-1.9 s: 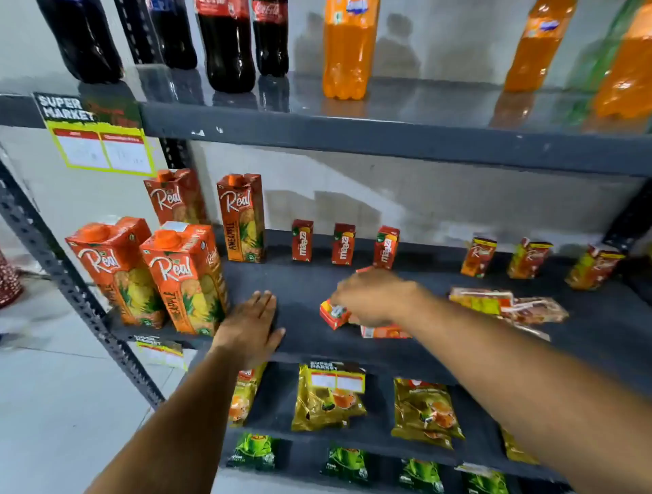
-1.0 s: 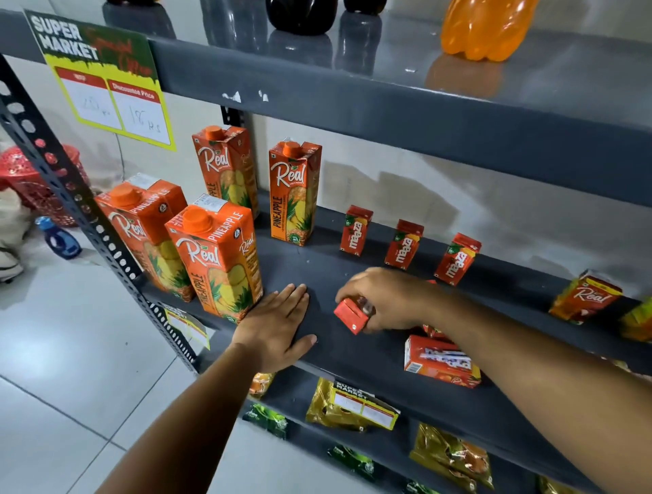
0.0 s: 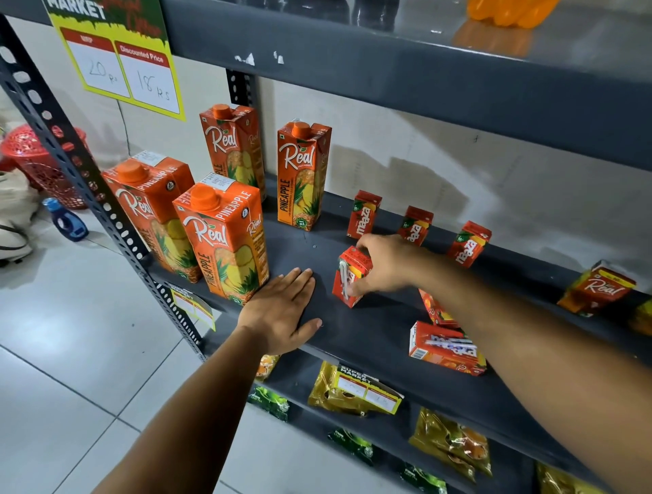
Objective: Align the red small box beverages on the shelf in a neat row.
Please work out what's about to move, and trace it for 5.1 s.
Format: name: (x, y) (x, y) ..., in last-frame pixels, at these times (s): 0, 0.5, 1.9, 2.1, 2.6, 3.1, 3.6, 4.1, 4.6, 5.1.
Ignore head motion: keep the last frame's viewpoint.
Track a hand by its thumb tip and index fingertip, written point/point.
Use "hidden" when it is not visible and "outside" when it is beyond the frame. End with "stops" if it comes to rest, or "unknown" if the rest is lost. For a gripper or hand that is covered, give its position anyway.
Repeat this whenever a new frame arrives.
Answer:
small red Maaza juice box: (446, 348) (446, 348) (446, 348) (444, 347) (403, 307) (404, 306) (402, 311) (405, 305) stops
small red Maaza juice box: (437, 309) (437, 309) (437, 309) (437, 309) (437, 309) (437, 309) (437, 309) (443, 296) (470, 327) (470, 326)
right hand: (344, 287)/(360, 246) (372, 265)/(339, 262) (461, 361)/(449, 325) (460, 382)/(452, 339) (422, 295)/(398, 282) (406, 305)/(404, 286) (382, 266)/(425, 286) (433, 326)/(458, 307) (463, 319)/(456, 303) (474, 326)/(456, 289)

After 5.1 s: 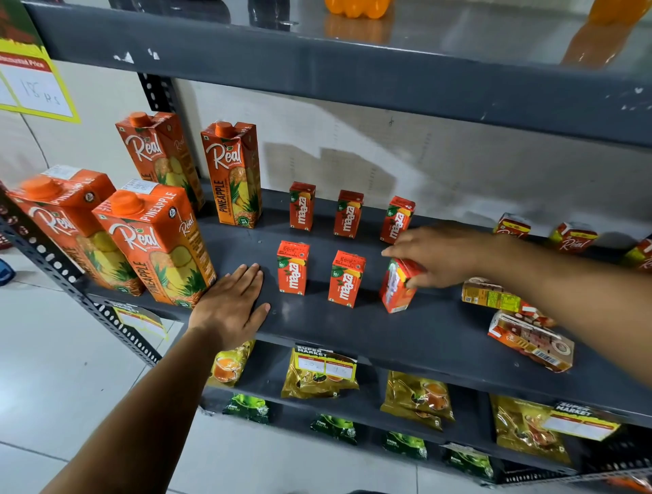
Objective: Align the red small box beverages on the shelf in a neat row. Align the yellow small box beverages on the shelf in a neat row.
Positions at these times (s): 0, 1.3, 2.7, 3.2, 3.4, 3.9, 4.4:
small yellow Real juice box: (493, 295) (585, 319) outside outside outside outside outside
left hand: (266, 302)/(258, 268) (476, 347)/(456, 311) (485, 349)/(463, 311) stops
right hand: (407, 285)/(389, 257) (557, 314)/(549, 287) (644, 333)/outside outside outside (647, 321)/outside outside

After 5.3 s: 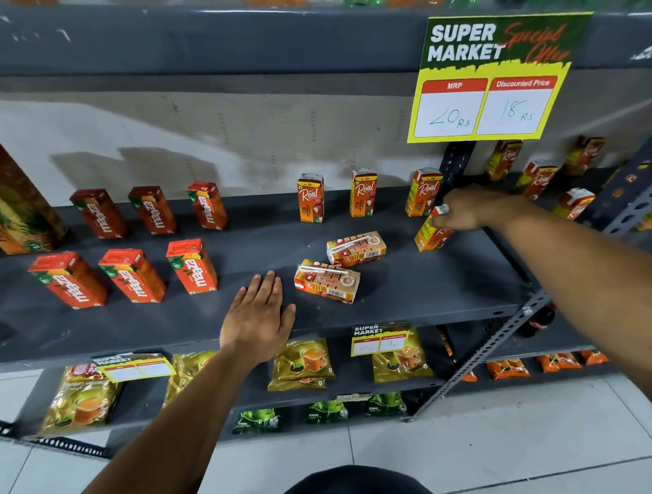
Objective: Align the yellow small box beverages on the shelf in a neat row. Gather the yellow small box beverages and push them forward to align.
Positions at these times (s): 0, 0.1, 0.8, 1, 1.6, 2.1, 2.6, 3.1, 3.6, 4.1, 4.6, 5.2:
small yellow Real juice box: (356, 249) (356, 249) (346, 251) (369, 227) (370, 243) (378, 240) (383, 236) stops
small yellow Real juice box: (327, 281) (327, 281) (327, 281) (327, 281) (327, 281) (327, 281) (327, 281) (308, 231) (317, 248) (327, 252) stops
left hand: (290, 303)/(276, 274) (290, 302)/(275, 275) (292, 303)/(277, 274) (290, 302)/(276, 274) (290, 303)/(275, 275) (291, 303)/(276, 274) (291, 302)/(277, 274) (291, 302)/(277, 274) (291, 302)/(276, 274) (291, 303)/(276, 274) (291, 303)/(276, 274) (292, 280)/(271, 266)
right hand: (427, 221)/(446, 216) (429, 220)/(449, 218) (354, 253)/(343, 224) (355, 244)/(379, 221) (384, 234)/(358, 220) (359, 218)/(383, 211) (330, 221)/(342, 204) (298, 253)/(322, 216) (318, 243)/(341, 220) (311, 242)/(320, 221) (288, 236)/(326, 231) (472, 173)/(473, 188)

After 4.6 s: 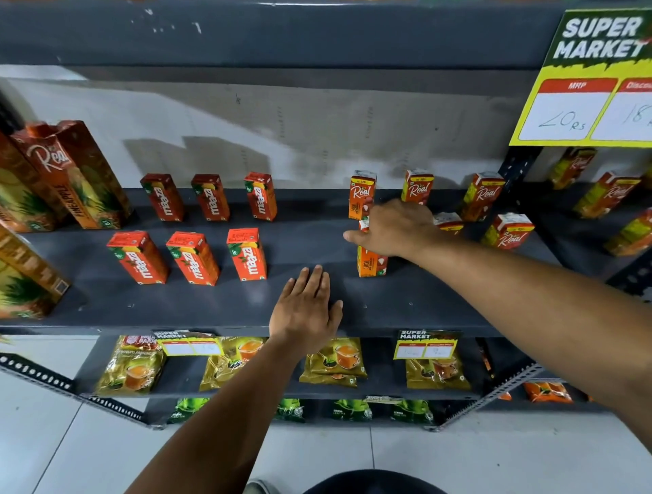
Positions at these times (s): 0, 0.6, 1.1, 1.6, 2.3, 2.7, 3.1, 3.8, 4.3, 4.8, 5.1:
small yellow Real juice box: (506, 233) (506, 233) (550, 236) (524, 230) (528, 245) (554, 281) (526, 285) (518, 293) (510, 293) (503, 292) (494, 294)
small yellow Real juice box: (446, 224) (446, 224) (446, 224) (449, 239) (449, 253) (466, 282) (456, 284) (461, 292) (458, 293) (456, 291) (452, 294)
small yellow Real juice box: (371, 255) (373, 253) (388, 244) (405, 243) (408, 253) (419, 280) (411, 280) (418, 292) stops
left hand: (338, 299)/(324, 269) (342, 276)/(319, 261) (378, 225)/(385, 232) (399, 223)/(405, 230) (401, 228)/(405, 236) (411, 253)/(411, 263) (429, 324)/(413, 275) (429, 335)/(418, 285) (439, 321)/(412, 285) (435, 317)/(408, 286) (434, 322)/(404, 284)
right hand: (342, 232)/(379, 230) (546, 180)/(542, 196) (490, 207)/(481, 212) (469, 204)/(460, 206) (491, 219)/(466, 220) (518, 255)/(481, 251) (484, 319)/(483, 278) (478, 328)/(478, 288) (474, 321)/(480, 289) (472, 317)/(482, 290) (469, 323)/(478, 292)

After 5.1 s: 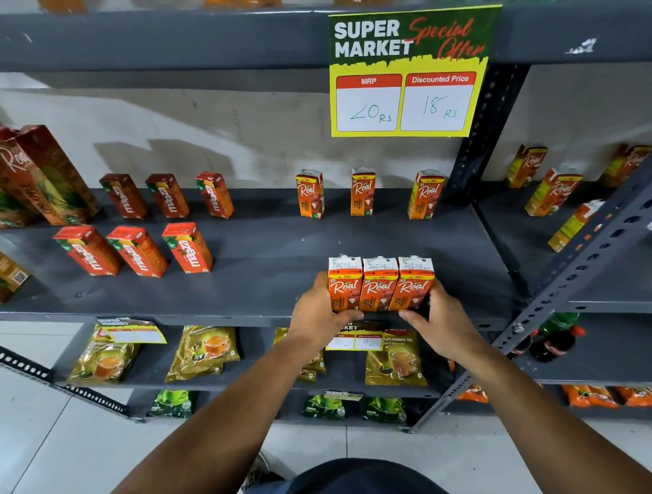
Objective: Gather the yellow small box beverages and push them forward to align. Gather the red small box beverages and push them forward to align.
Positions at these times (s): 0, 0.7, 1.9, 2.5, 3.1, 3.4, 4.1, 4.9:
small red Maaza juice box: (88, 251) (88, 251) (102, 239) (85, 257) (46, 271) (42, 273) (49, 273) (55, 272)
small red Maaza juice box: (138, 251) (138, 251) (134, 248) (117, 262) (87, 276) (97, 278) stops
small red Maaza juice box: (187, 247) (187, 247) (169, 243) (151, 258) (132, 273) (150, 278) (149, 279) (145, 278)
left hand: (362, 311)/(338, 275) (201, 342)/(179, 315) (104, 223)/(121, 228) (82, 237)/(104, 241) (45, 252)/(59, 250) (47, 254)/(56, 250) (45, 254)/(67, 253) (50, 251)/(72, 250)
right hand: (398, 313)/(409, 283) (334, 362)/(330, 325) (161, 223)/(164, 228) (139, 237)/(143, 243) (119, 250)/(123, 254) (145, 255)/(137, 256) (146, 257)/(134, 254) (138, 257)/(135, 255)

